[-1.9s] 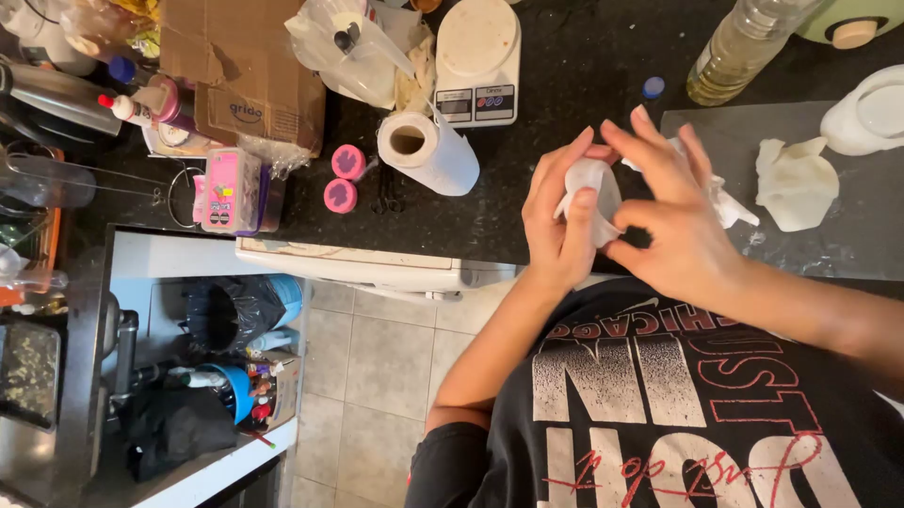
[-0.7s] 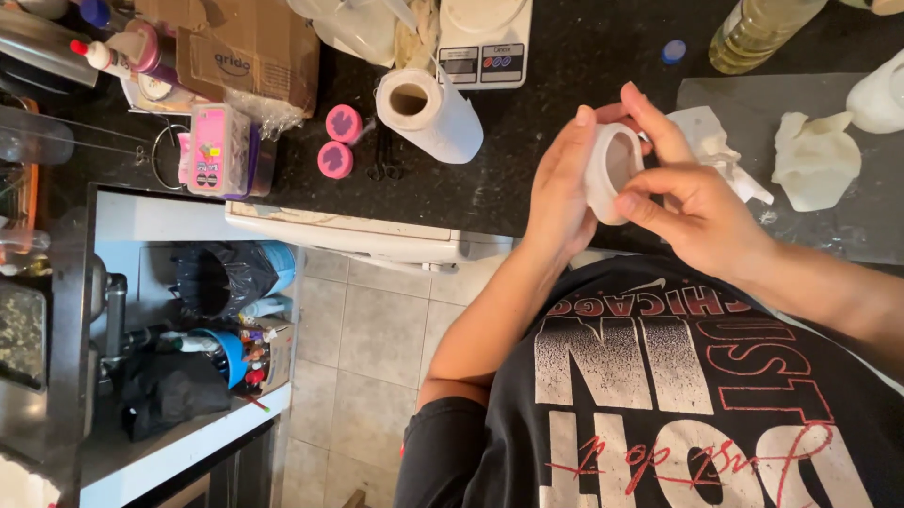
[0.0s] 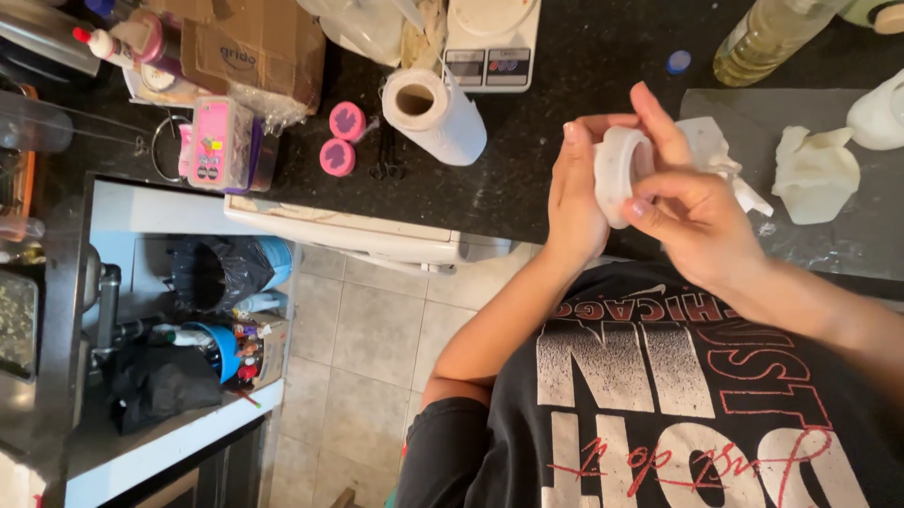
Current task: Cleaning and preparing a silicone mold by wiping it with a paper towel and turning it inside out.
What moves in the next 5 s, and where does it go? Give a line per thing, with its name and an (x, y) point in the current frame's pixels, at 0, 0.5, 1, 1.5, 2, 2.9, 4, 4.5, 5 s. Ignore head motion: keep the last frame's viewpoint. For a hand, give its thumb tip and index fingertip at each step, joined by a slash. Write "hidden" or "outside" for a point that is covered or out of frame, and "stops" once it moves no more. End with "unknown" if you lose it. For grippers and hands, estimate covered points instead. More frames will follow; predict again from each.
round translucent white silicone mold: (623, 175) (626, 189) (614, 183) (612, 189) (613, 188) (609, 181) (595, 181) (583, 183) (579, 196)
left hand: (571, 126)/(634, 123) (583, 120)/(659, 143) (561, 121)/(663, 117) (553, 168)/(632, 121) (533, 162)/(633, 114) (660, 230)/(610, 114) (575, 213)/(597, 104) (510, 154)/(626, 138) (511, 160)/(609, 125)
right hand: (624, 203)/(619, 213) (615, 255)/(618, 213) (599, 244)/(618, 173) (620, 235)/(607, 224) (619, 250)/(599, 180) (662, 220)/(604, 166) (594, 256)/(611, 150) (556, 247)/(560, 183) (566, 244)/(577, 203)

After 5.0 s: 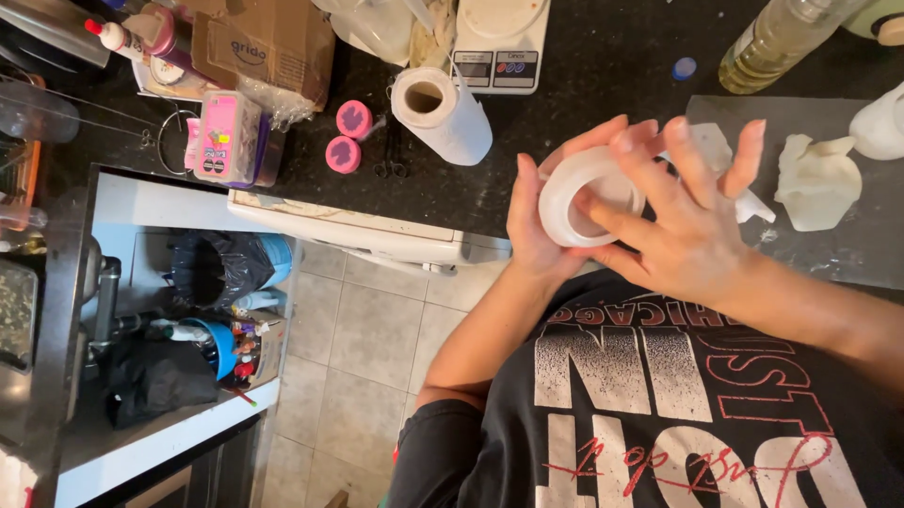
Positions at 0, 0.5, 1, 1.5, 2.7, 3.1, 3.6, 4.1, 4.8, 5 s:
round translucent white silicone mold: (590, 196) (609, 203) (578, 183) (603, 191) (629, 186) (584, 174) (617, 193) (626, 190) (623, 182) (636, 182)
crumpled white paper towel: (732, 183) (732, 183) (732, 183) (734, 219) (683, 212) (754, 174) (712, 174) (758, 191) stops
left hand: (524, 158)/(623, 126) (565, 174)/(644, 135) (563, 169)/(587, 141) (588, 168)/(620, 154) (600, 160)/(650, 152) (559, 152)/(593, 143) (593, 169)/(646, 156) (595, 166)/(655, 148) (591, 161)/(644, 136) (650, 205)/(685, 136)
right hand: (576, 244)/(587, 205) (582, 258)/(621, 186) (834, 127)/(876, 88) (728, 165)/(699, 158) (686, 250)/(716, 157) (788, 173)/(815, 151) (672, 242)/(678, 200) (618, 235)/(615, 210) (604, 232)/(617, 196) (616, 222)/(634, 199)

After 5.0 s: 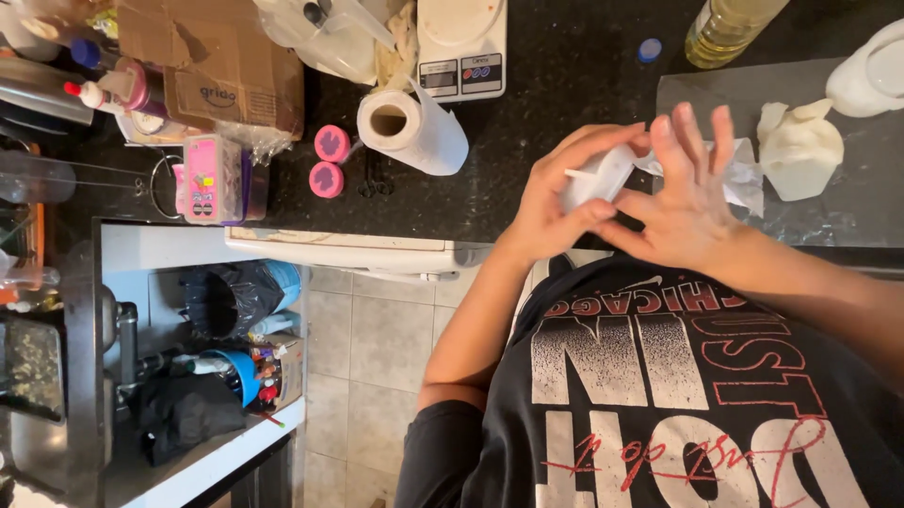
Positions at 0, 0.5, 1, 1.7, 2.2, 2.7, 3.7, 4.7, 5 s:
round translucent white silicone mold: (599, 179) (605, 147) (610, 156) (620, 154) (634, 162) (647, 165) (655, 189) (651, 189) (638, 183)
left hand: (605, 208)/(635, 132) (651, 214)/(619, 79) (644, 218)/(572, 76) (660, 195)/(619, 124) (667, 206)/(657, 127) (686, 220)/(554, 94) (688, 238)/(590, 145) (674, 242)/(582, 120) (678, 260)/(580, 120)
right hand: (588, 218)/(606, 192) (647, 233)/(621, 189) (689, 117)/(602, 111) (678, 162)/(611, 118) (697, 150)/(624, 149) (726, 133)/(620, 115) (741, 164)/(637, 140) (727, 212)/(647, 147) (680, 253)/(636, 132)

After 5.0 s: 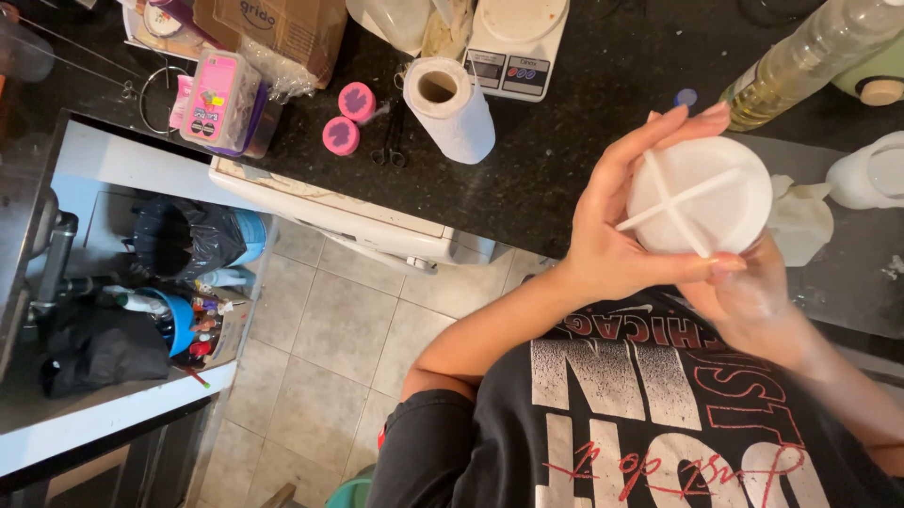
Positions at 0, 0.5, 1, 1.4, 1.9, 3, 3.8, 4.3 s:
round translucent white silicone mold: (698, 196) (669, 174) (674, 191) (664, 191) (632, 163) (628, 184) (622, 163) (583, 161)
left hand: (729, 272)/(677, 116) (654, 178)/(693, 113) (640, 144)/(724, 135) (628, 139)/(712, 143) (597, 138)/(638, 119) (577, 145)/(651, 147) (595, 121)/(658, 127) (561, 122)/(615, 132)
right hand: (719, 271)/(688, 157) (683, 262)/(642, 186) (648, 262)/(649, 253) (637, 264)/(666, 175) (618, 197)/(650, 150) (617, 249)/(620, 182) (604, 210)/(616, 170) (669, 227)/(677, 172)

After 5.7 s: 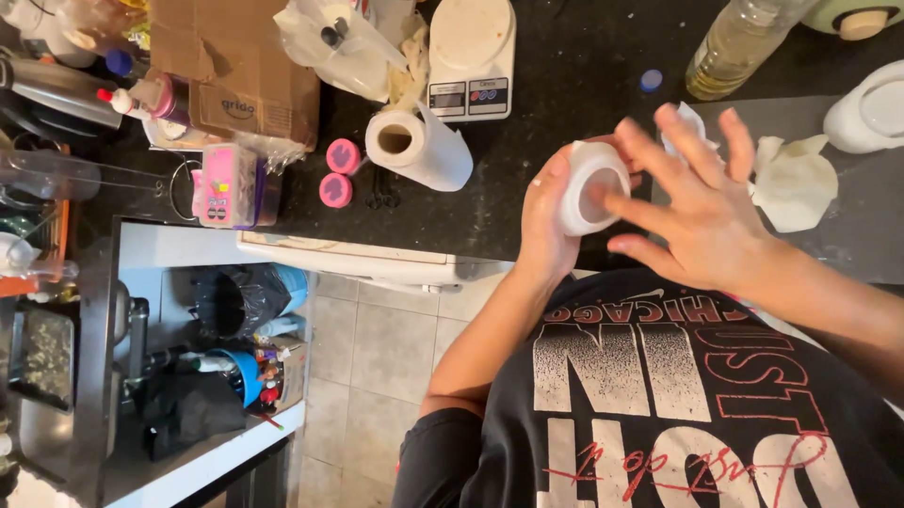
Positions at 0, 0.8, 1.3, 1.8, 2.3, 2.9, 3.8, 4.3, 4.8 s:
round translucent white silicone mold: (593, 186) (569, 193) (593, 190) (591, 206) (592, 211) (596, 195) (606, 193) (609, 188) (624, 205)
crumpled white paper towel: (692, 134) (687, 138) (632, 160) (630, 280) (650, 298) (612, 199) (729, 209) stops
left hand: (566, 162)/(613, 146) (552, 187)/(585, 147) (588, 172)/(613, 154) (622, 226)/(601, 163) (596, 264)/(608, 165) (565, 196)/(607, 157) (555, 162)/(639, 162) (599, 201)/(612, 149) (655, 257)/(622, 160)
right hand: (604, 241)/(602, 198) (684, 184)/(690, 148) (617, 181)/(620, 198) (603, 240)/(581, 237) (615, 248)/(595, 238) (606, 205)/(609, 215) (608, 234)/(608, 177) (606, 251)/(635, 162) (671, 238)/(653, 219)

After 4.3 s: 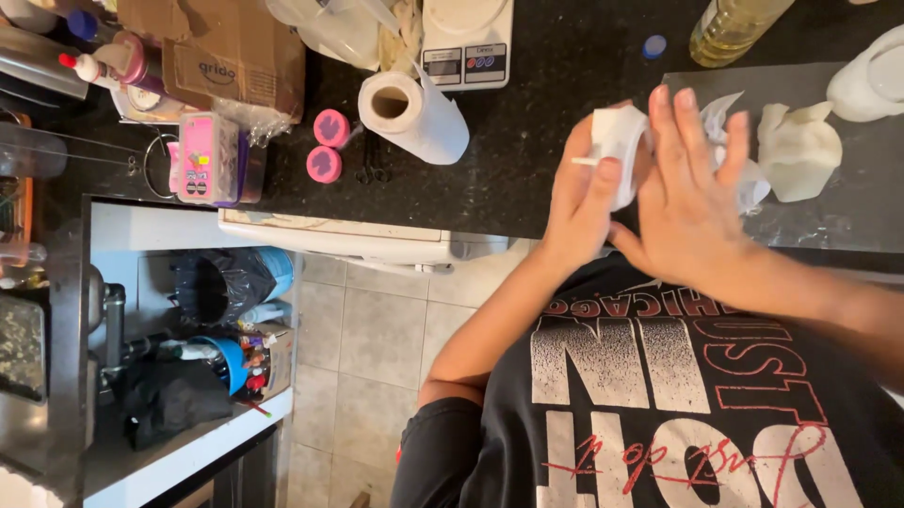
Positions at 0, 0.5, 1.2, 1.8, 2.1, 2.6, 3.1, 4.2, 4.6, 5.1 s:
round translucent white silicone mold: (616, 155) (634, 170) (592, 167) (589, 166) (605, 134) (596, 137) (597, 131) (614, 147) (594, 106) (580, 125)
left hand: (609, 165)/(620, 113) (665, 224)/(633, 123) (516, 140)/(621, 137) (524, 132)/(618, 137) (517, 145)/(581, 78) (513, 121)/(586, 90) (525, 161)/(600, 84) (554, 60)/(618, 103) (523, 80)/(588, 43) (538, 86)/(594, 74)
right hand: (609, 223)/(641, 128) (683, 203)/(666, 182) (595, 227)/(577, 158) (553, 209)/(575, 161) (560, 172)/(596, 120) (562, 164)/(571, 141) (581, 174)/(597, 182) (625, 213)/(638, 192) (594, 182)/(593, 144) (569, 203)/(567, 158)

